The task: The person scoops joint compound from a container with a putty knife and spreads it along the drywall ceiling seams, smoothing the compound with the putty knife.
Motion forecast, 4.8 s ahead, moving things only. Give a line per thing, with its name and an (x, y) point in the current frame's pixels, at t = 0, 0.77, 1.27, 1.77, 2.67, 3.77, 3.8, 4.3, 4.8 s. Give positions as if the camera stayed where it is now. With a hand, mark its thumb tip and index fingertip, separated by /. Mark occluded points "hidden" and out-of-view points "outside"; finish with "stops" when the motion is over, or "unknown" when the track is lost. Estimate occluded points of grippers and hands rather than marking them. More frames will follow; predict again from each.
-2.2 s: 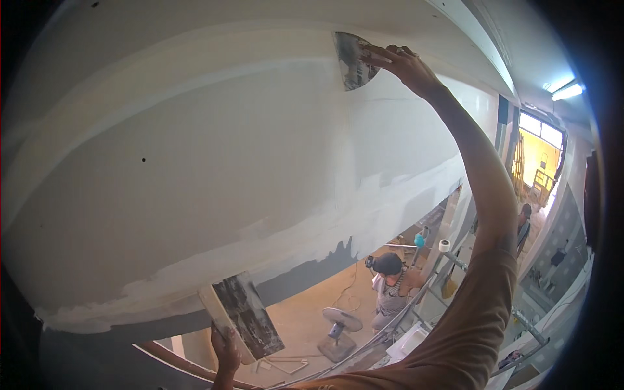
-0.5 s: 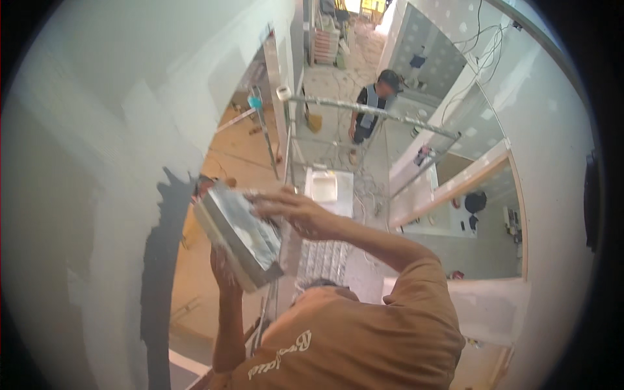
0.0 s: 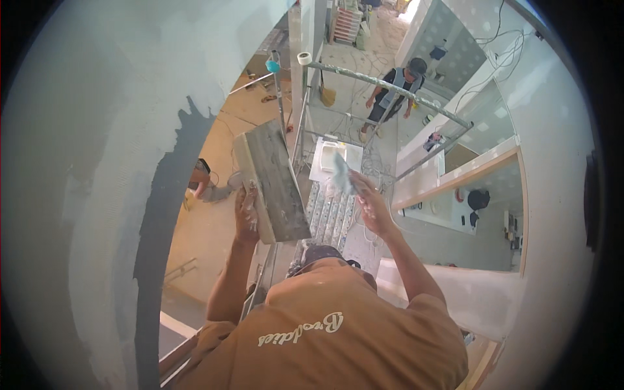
metal putty knife: (340, 177) (307, 135) (268, 68) (197, 115) (241, 254) (336, 175) (336, 172) (334, 166) (347, 143)
wide rectangular drywall scraper: (272, 182) (233, 127) (232, 98) (220, 221) (256, 336) (270, 235) (270, 235) (271, 230) (295, 177)
left hand: (249, 180)/(255, 170) (231, 141)/(221, 135) (228, 109)/(214, 106) (234, 238)/(221, 244) (275, 344)/(258, 340) (259, 236)/(264, 236) (260, 235)/(265, 235) (261, 229)/(267, 229) (285, 175)/(289, 177)
right hand: (357, 194)/(343, 178) (328, 144)/(319, 143) (288, 74)/(275, 75) (230, 115)/(211, 121) (254, 247)/(251, 251) (333, 185)/(335, 178) (333, 182)/(335, 175) (332, 174)/(332, 168) (349, 150)/(349, 147)

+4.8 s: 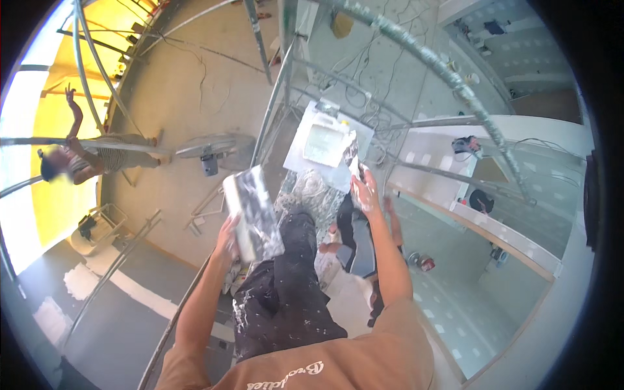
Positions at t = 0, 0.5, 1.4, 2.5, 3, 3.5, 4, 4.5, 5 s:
metal putty knife: (353, 158) (370, 202) outside (178, 352) (151, 320) (138, 356) hidden outside hidden
wide rectangular drywall scraper: (253, 214) (341, 131) (115, 362) (195, 355) (208, 369) (170, 373) outside outside hidden
left hand: (237, 215)/(244, 210) (320, 123)/(336, 124) (138, 381)/(124, 373) (203, 368)/(197, 364) (220, 378)/(216, 378) (184, 381)/(178, 381) outside outside unknown
right hand: (352, 174)/(353, 165) (397, 236)/(394, 221) outside (170, 323)/(175, 348) (164, 311)/(155, 315) (142, 349)/(130, 342) unknown

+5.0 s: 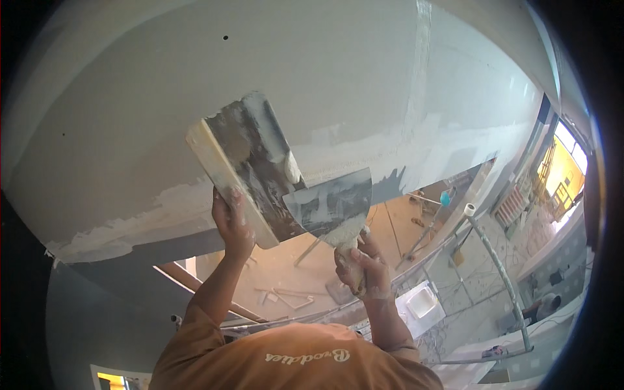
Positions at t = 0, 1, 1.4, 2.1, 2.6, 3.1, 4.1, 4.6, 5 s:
metal putty knife: (335, 214) (473, 19) (472, 7) outside (447, 8) (470, 17) outside (474, 31) (490, 27)
wide rectangular drywall scraper: (250, 169) (230, 244) (230, 251) (213, 256) (205, 258) (213, 260) (198, 269) (196, 276) (228, 284)
left hand: (232, 188)/(234, 178) (212, 253)/(204, 244) (209, 266)/(200, 257) (192, 265)/(187, 256) (190, 273)/(180, 261) (204, 275)/(188, 262) (182, 279)/(177, 274) (179, 284)/(180, 275) (209, 289)/(204, 287)
right hand: (355, 247)/(346, 220) (458, 16)/(472, 17) (449, 1)/(460, 2) outside (431, 1)/(450, 3) (454, 12)/(469, 15) outside (461, 19)/(460, 16) (485, 23)/(481, 15)

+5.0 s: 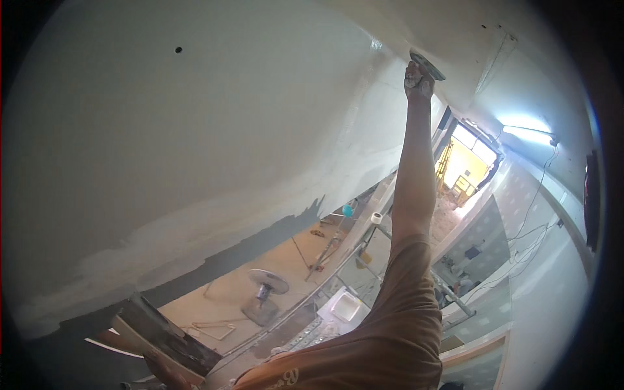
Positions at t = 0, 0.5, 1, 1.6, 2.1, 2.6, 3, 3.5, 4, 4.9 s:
metal putty knife: (425, 66) (423, 61) (418, 55) (403, 28) (381, 22) (420, 58) (418, 51) (381, 11) outside (252, 286)
wide rectangular drywall scraper: (166, 339) (176, 336) (174, 340) (157, 342) (141, 350) hidden hidden hidden hidden (125, 296)
left hand: (150, 351)/(142, 348) (164, 351)/(155, 343) (161, 354)/(155, 348) (148, 355)/(137, 349) (120, 368)/(123, 355) unknown
right hand: (421, 63)/(420, 56) (429, 50)/(418, 43) (413, 41)/(410, 37) (382, 17)/(388, 8) (351, 15)/(373, 14) (408, 51)/(412, 46) (403, 39)/(402, 34) outside outside (275, 311)/(261, 299)

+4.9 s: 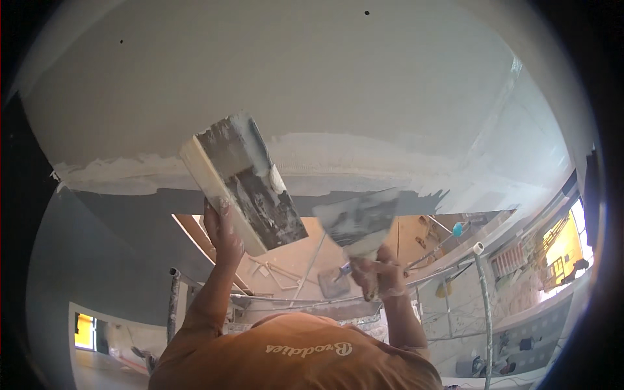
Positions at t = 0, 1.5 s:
metal putty knife: (359, 227) (533, 52)
wide rectangular drywall scraper: (244, 185) (250, 233)
left hand: (223, 200)/(222, 187) (237, 243)/(225, 230)
right hand: (365, 259)/(360, 243) (515, 36)/(527, 41)

